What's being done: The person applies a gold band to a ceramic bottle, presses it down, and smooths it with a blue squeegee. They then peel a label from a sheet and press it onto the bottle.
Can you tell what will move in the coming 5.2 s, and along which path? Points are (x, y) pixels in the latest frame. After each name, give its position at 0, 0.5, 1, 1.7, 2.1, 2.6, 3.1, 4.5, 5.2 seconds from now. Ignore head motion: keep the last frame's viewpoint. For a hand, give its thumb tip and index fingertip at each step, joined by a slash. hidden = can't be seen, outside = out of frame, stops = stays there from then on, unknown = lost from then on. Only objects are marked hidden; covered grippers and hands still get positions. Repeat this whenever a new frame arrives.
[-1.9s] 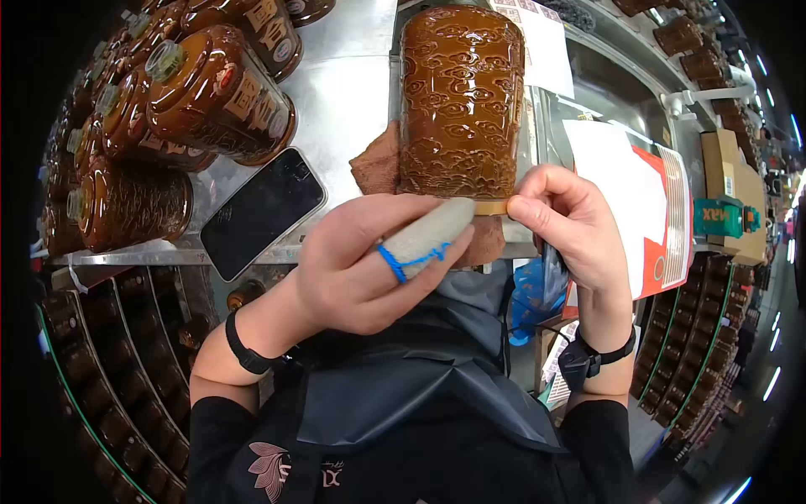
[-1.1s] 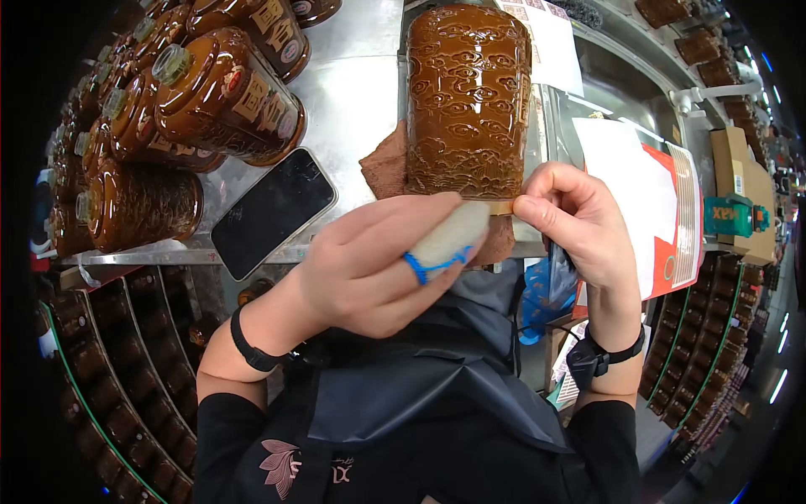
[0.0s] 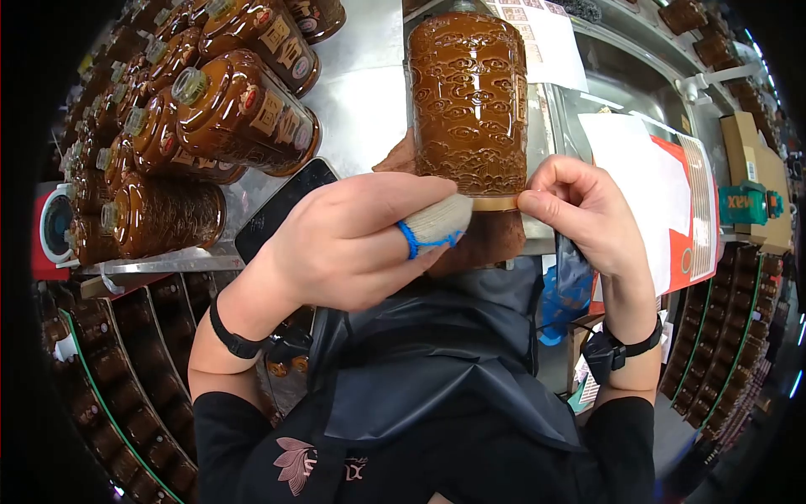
gold band: (486, 203) (497, 203) (514, 212) (514, 206) (510, 203) (488, 199) (483, 201) (487, 202) (478, 201)
blue squeegee: (570, 266) (572, 261) (576, 268) (572, 268) (564, 262) (567, 263) (565, 262) (558, 260) (556, 259)
left hand: (425, 242)/(428, 233) (440, 235)/(453, 233) (450, 246)/(479, 244) (447, 249)/(470, 238) (432, 243)/(464, 237) (454, 255)/(481, 247) (457, 254)/(491, 243) (424, 250)/(455, 235) (415, 254)/(444, 234)

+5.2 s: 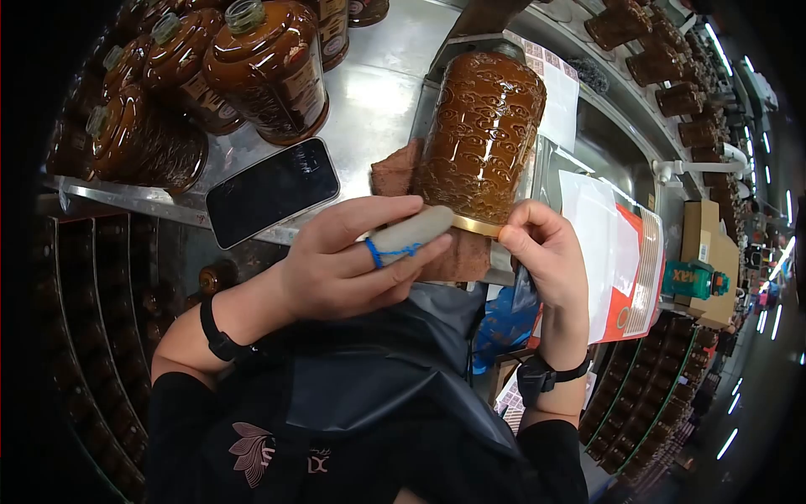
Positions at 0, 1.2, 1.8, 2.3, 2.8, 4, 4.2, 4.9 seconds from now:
gold band: (470, 224) (495, 233) (485, 229) (477, 227) (465, 223) stops
blue squeegee: (523, 290) (525, 294) (526, 293) (548, 300) (541, 295) (549, 300) (543, 295) (535, 294)
left hand: (400, 258)/(437, 246) (416, 257)/(459, 268) (436, 272)/(477, 272) (433, 219)/(482, 153) (428, 220)/(463, 141) (425, 222)/(442, 134) (424, 221)/(441, 134) (436, 267)/(480, 257)
right hand: (494, 229)/(508, 240) (494, 229)/(509, 239) (492, 229)/(508, 240) (519, 239)/(529, 250) (510, 231)/(519, 241) (514, 239)/(524, 250) (507, 232)/(517, 242) unknown

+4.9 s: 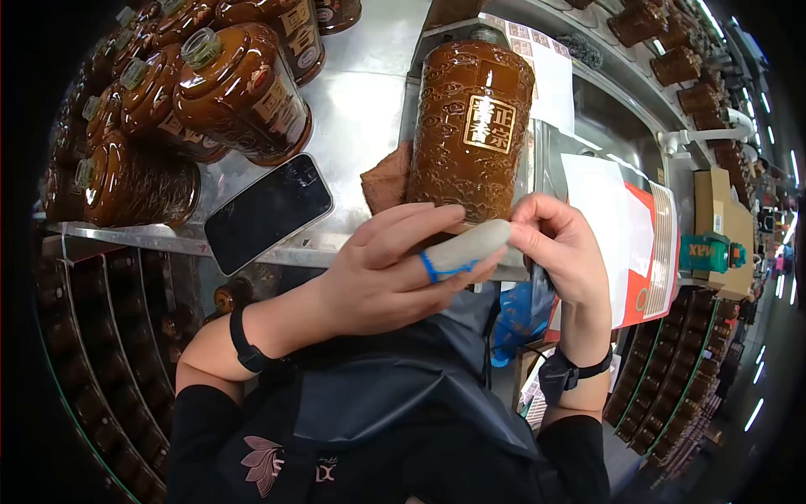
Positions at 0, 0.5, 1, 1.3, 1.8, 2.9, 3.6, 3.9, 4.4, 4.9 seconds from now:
blue squeegee: (541, 292) (536, 292) (554, 295) (549, 293) (542, 293) (520, 300) (578, 222) (556, 204) (535, 190) (533, 190)
left hand: (436, 273)/(478, 260) (430, 272)/(468, 263) (448, 239)/(475, 140) (431, 234)/(445, 131) (425, 224)/(421, 126) (454, 236)/(467, 156) (475, 241)/(498, 159) (466, 242)/(474, 159) (454, 244)/(444, 191) (461, 243)/(460, 189)

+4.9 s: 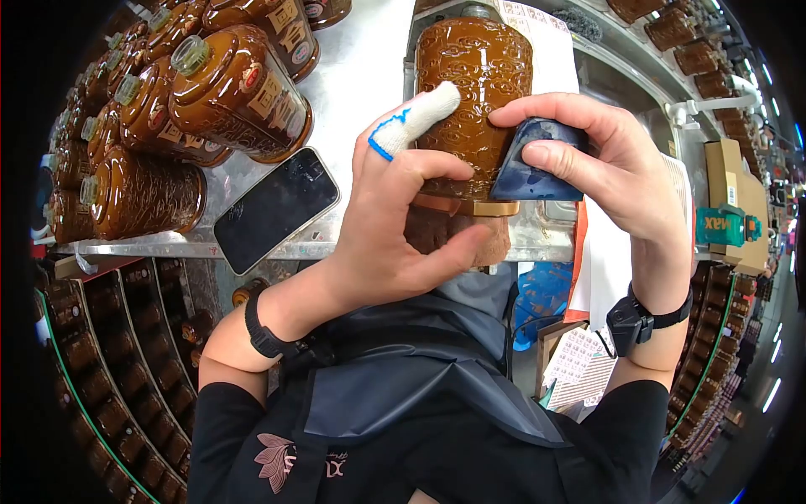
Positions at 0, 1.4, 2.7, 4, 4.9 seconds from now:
blue squeegee: (539, 163) (566, 216) (531, 158) (544, 157) (534, 159)
left hand: (470, 223)/(463, 166) (460, 218)/(444, 185) (479, 228)/(466, 183) (475, 212)/(464, 208) (480, 210)/(466, 207)
right hand: (524, 155)/(499, 123) (569, 119)/(536, 173) (524, 127)/(508, 109) (549, 119)/(524, 112) (539, 122)/(515, 116)

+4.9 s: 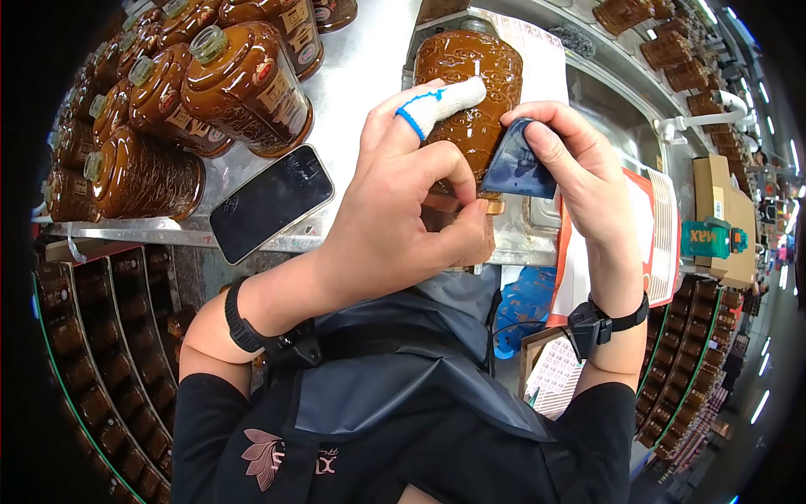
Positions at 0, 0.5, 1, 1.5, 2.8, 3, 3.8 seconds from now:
left hand: (467, 207)/(454, 203) (470, 209)/(466, 162) (477, 202)/(471, 148) (475, 205)/(457, 155) (469, 194)/(470, 154) (460, 189)/(463, 153) (417, 213)/(415, 163)

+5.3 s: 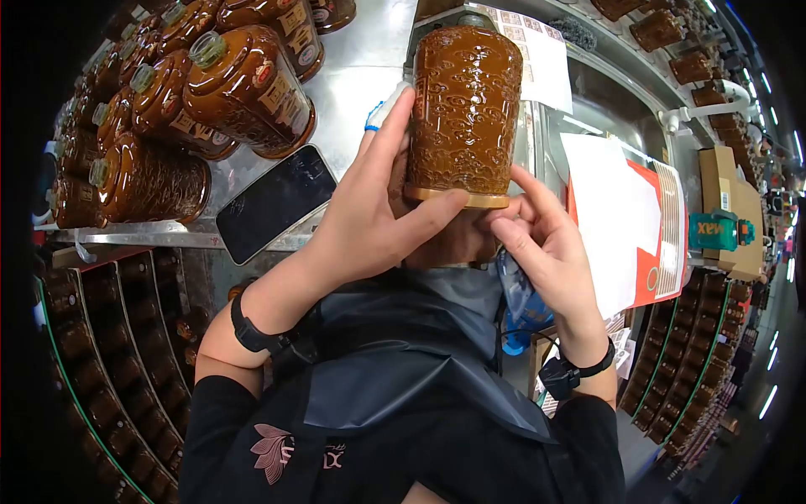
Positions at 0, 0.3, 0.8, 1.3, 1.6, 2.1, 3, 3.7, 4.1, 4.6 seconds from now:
blue squeegee: (516, 283) (506, 276) (502, 276) (522, 264) (556, 208) (511, 216) (549, 222) (554, 218) (500, 228) (497, 231)
left hand: (458, 202)/(409, 92) (459, 193)/(413, 92) (456, 191)/(412, 89) (454, 192)/(411, 93) (464, 196)/(408, 93) (462, 219)/(405, 96) (459, 214)/(420, 85) (438, 200)/(436, 98) (431, 199)/(444, 100) unknown
right hand: (494, 222)/(505, 167) (489, 218)/(502, 165) (487, 217)/(503, 163) (518, 203)/(510, 168) (560, 199)/(563, 159) (502, 213)/(528, 176) (542, 213)/(552, 196) (541, 232)/(553, 204) (506, 262)/(493, 227) (509, 257)/(497, 221)

